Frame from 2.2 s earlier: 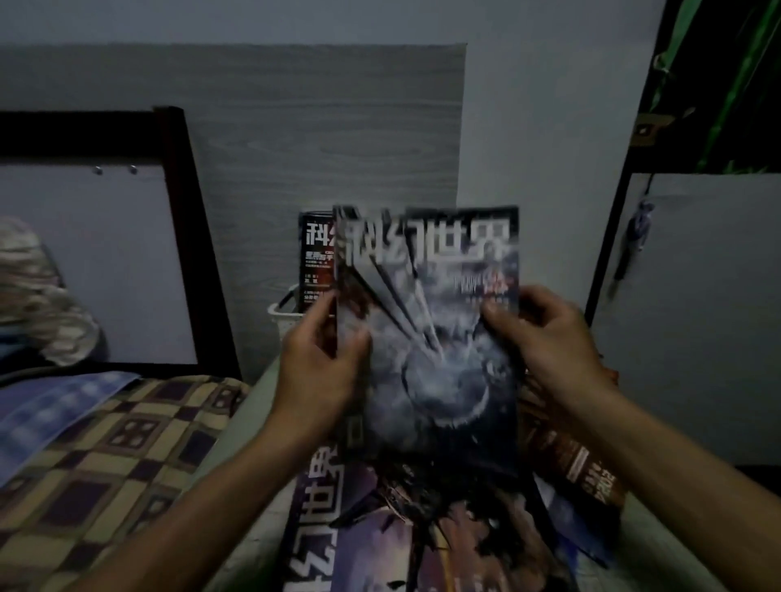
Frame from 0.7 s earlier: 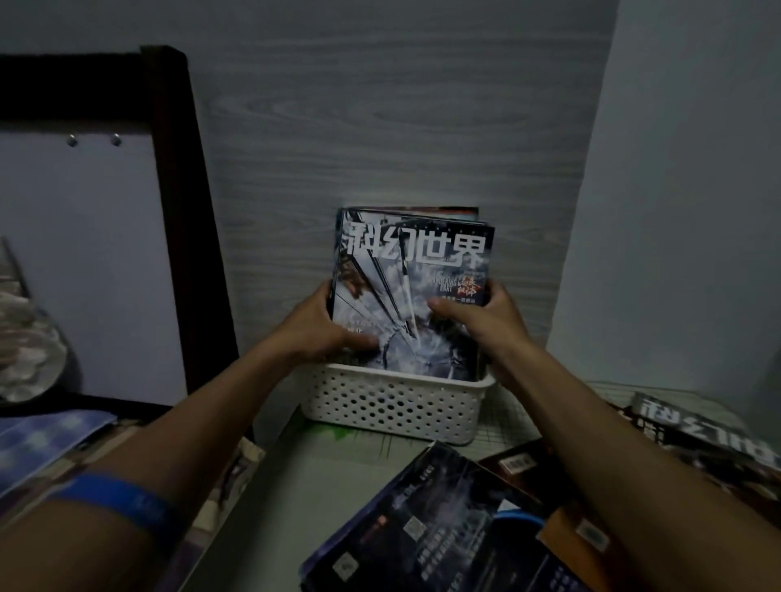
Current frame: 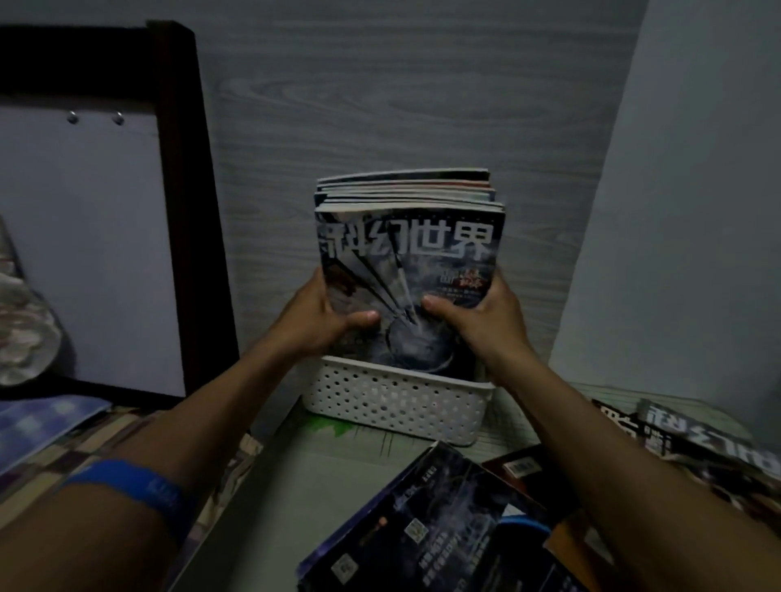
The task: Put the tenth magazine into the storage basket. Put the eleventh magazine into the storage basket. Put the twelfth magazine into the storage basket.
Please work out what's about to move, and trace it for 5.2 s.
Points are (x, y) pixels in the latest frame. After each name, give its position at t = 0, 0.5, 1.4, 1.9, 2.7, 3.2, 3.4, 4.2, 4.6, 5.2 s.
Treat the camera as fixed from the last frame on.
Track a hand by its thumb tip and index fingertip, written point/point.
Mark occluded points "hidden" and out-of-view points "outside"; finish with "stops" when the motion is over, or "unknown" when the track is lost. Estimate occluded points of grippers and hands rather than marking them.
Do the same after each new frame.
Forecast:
magazine with purple sunset cover: outside outside outside outside outside (430, 201) (408, 291) (466, 312) stops
left hand: (380, 313)/(355, 276) (363, 289)/(350, 286) (437, 536)/(405, 461) outside (372, 565)/(407, 552) (320, 248)/(318, 223) (329, 309)/(331, 296) (475, 443)/(487, 399) outside (517, 549)/(506, 462)
right hand: (422, 299)/(460, 267) (438, 288)/(472, 273) (594, 544)/(583, 509) outside (674, 556)/(659, 522) (502, 252)/(511, 246) (459, 314)/(466, 317) (676, 561)/(654, 484) outside (698, 516)/(685, 478)

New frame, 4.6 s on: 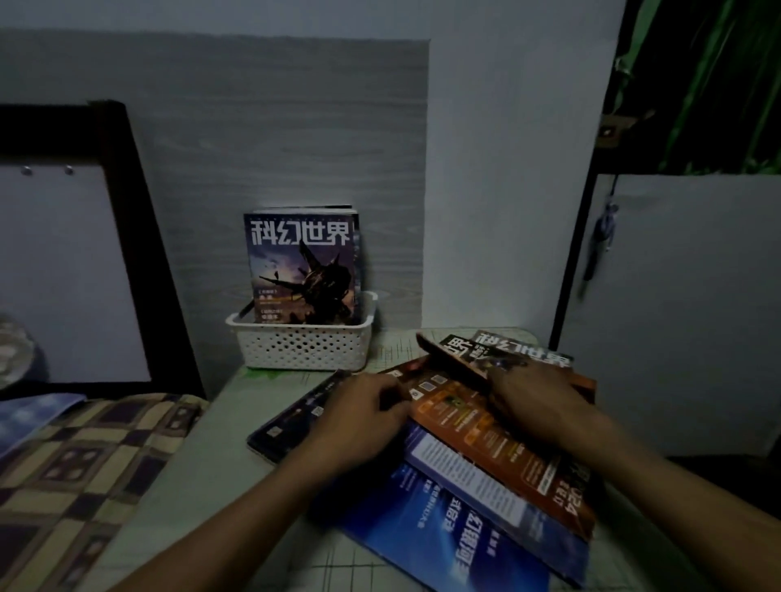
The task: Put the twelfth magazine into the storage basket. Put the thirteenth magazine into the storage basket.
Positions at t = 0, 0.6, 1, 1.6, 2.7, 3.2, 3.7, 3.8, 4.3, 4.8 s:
magazine with yellow-eyed robot cover: (506, 372) (370, 380) (299, 218) (298, 276) (294, 277) (294, 277) (294, 277) (294, 277) hidden hidden
magazine with white shell cover and orange back: (506, 452) (506, 452) (506, 452) (506, 452) (513, 399) (449, 454) (334, 315) (319, 347) (301, 232) (304, 277)
left hand: (415, 396)/(417, 400) (335, 371)/(329, 337) (237, 229)/(235, 206) (251, 298)/(248, 291) (363, 414)/(375, 390) (380, 435)/(390, 417) (268, 355)/(279, 342) (261, 382)/(267, 358) (244, 261)/(247, 255) (251, 305)/(260, 299)
right hand: (488, 380)/(490, 379) (430, 356)/(428, 342) (370, 204)/(366, 204) (347, 283)/(355, 297) (464, 406)/(463, 399) (394, 419)/(398, 402) (367, 365)/(368, 377) (366, 378)/(366, 384) (348, 253)/(346, 258) (347, 294)/(357, 299)

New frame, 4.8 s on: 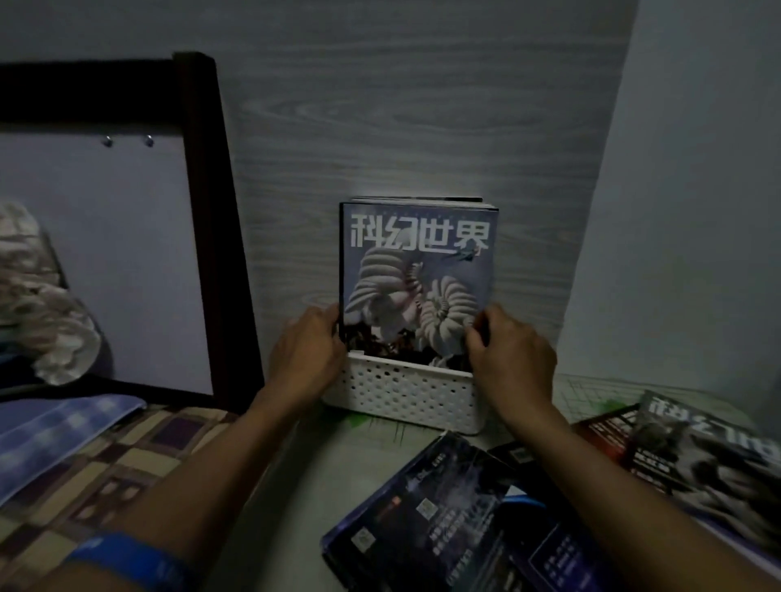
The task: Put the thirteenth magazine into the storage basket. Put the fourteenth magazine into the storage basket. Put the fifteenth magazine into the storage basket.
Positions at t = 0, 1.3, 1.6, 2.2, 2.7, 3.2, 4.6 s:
magazine with white shell cover and orange back: (415, 293) (451, 308) (451, 308) (451, 308) hidden hidden hidden
magazine with grey spaceship cover and purple back: (561, 555) outside outside outside (499, 206) (412, 283) (449, 321)
magazine with brown sphere cover and blue back: (554, 573) (554, 573) (554, 573) (554, 573) (554, 573) (554, 573) outside
left hand: (337, 323)/(347, 315) outside outside (491, 507)/(522, 480) (356, 285)/(350, 255) (346, 324)/(336, 316) outside
right hand: (469, 322)/(481, 331) outside outside outside (577, 291)/(575, 306) (470, 329)/(470, 342) outside

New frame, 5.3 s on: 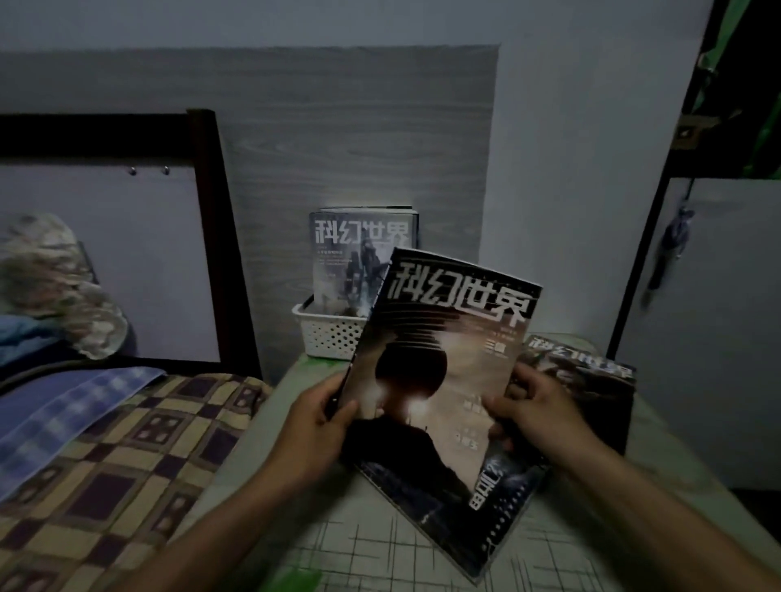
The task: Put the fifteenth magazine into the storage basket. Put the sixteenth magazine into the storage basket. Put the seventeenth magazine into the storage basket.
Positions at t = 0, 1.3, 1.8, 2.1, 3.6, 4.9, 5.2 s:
magazine with brown sphere cover and blue back: (433, 385) (362, 272) (363, 277) (363, 277) (363, 277) hidden hidden
magazine with dark blue astronaut cover: (494, 507) (494, 507) (447, 474) (457, 479) (373, 209) (365, 273) (365, 273)
magazine with golden dragon cover and purple back: hidden hidden hidden (402, 564) (402, 564) (433, 481) (429, 527)
left hand: (359, 399)/(378, 374) (326, 311)/(323, 305) (385, 500)/(407, 432) (384, 485)/(408, 461) (316, 245)/(320, 236) (377, 436)/(375, 412) (368, 474)/(366, 433)
right hand: (482, 400)/(479, 369) (402, 315)/(400, 306) (466, 429)/(486, 419) (492, 447)/(475, 416) (419, 229)/(420, 221) (465, 442)/(477, 432) (475, 507)/(482, 500)

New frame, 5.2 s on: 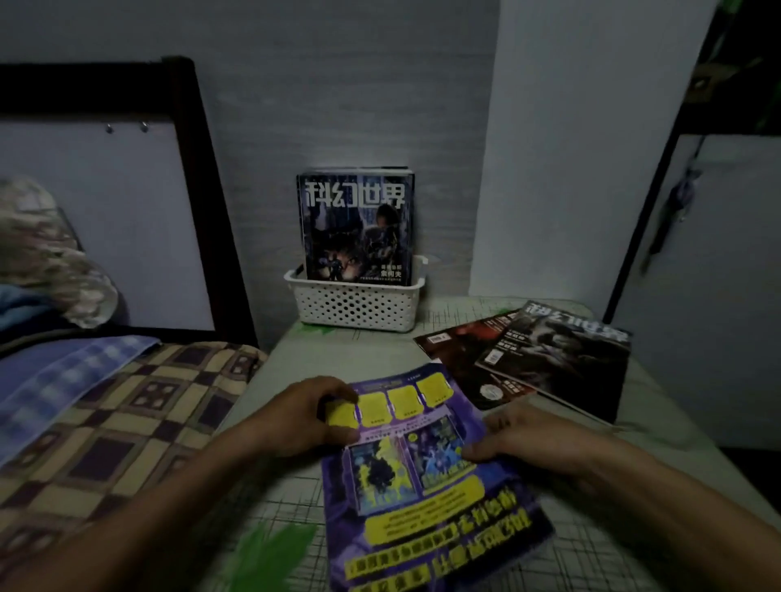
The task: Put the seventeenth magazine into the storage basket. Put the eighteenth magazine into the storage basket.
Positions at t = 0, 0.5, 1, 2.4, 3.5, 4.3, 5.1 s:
magazine with golden dragon cover and purple back: (421, 482) (391, 326) (385, 312) (357, 236) (351, 234) (351, 234) hidden
magazine with black and grey figure cover: (561, 356) (561, 356) (561, 356) (561, 356) (553, 409) (443, 303) (360, 237)
left hand: (362, 434)/(360, 396) (348, 433)/(376, 366) (305, 328)/(316, 305) (331, 284)/(326, 273) (467, 402)/(464, 398) (370, 322)/(382, 298) (316, 267)/(298, 262)
right hand: (467, 464)/(473, 458) (485, 313)/(452, 263) (465, 295)/(455, 285) (389, 276)/(391, 271) (498, 516)/(489, 418) (507, 301)/(500, 287) (398, 251)/(416, 253)

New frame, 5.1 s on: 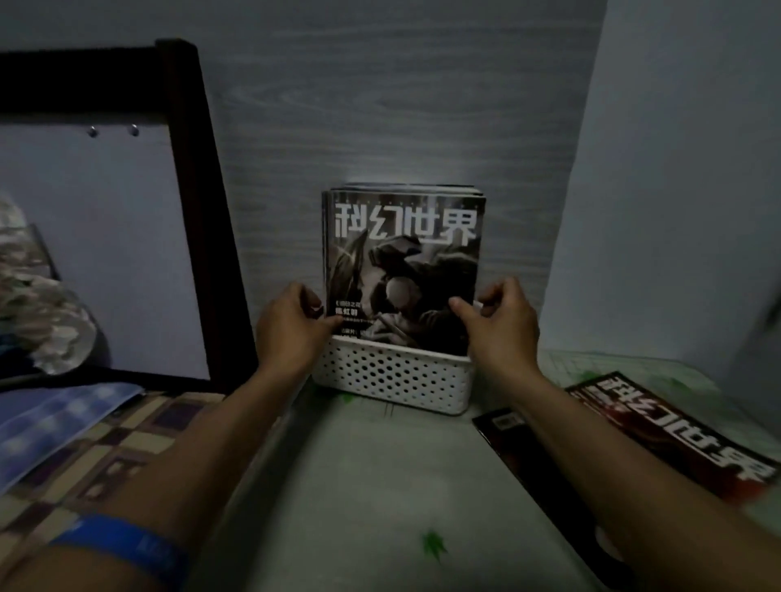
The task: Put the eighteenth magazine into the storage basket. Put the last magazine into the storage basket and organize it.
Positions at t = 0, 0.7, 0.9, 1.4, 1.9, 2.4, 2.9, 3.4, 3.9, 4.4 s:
magazine with red and black cover: (622, 464) (606, 442) (582, 480) (541, 569) (456, 278) (407, 245) (399, 291) (418, 284) (420, 290) (429, 289)
stack of science fiction magazines: hidden hidden hidden hidden hidden hidden hidden hidden (412, 183) (423, 168)
left hand: (340, 315)/(316, 307) (424, 451)/(426, 442) (442, 480)/(451, 485) (505, 586)/(529, 582) (370, 291)/(371, 260) (348, 242)/(343, 218) (366, 314)/(352, 288) (384, 320)/(361, 285) (393, 268)/(377, 245) (398, 256)/(378, 219)
right hand: (454, 297)/(480, 301) (591, 503)/(570, 480) outside/(595, 573) outside/(688, 571) (577, 313)/(557, 297) (458, 244)/(462, 246) (448, 354)/(479, 302) (476, 317)/(478, 293) (434, 287)/(445, 248) (447, 256)/(459, 225)

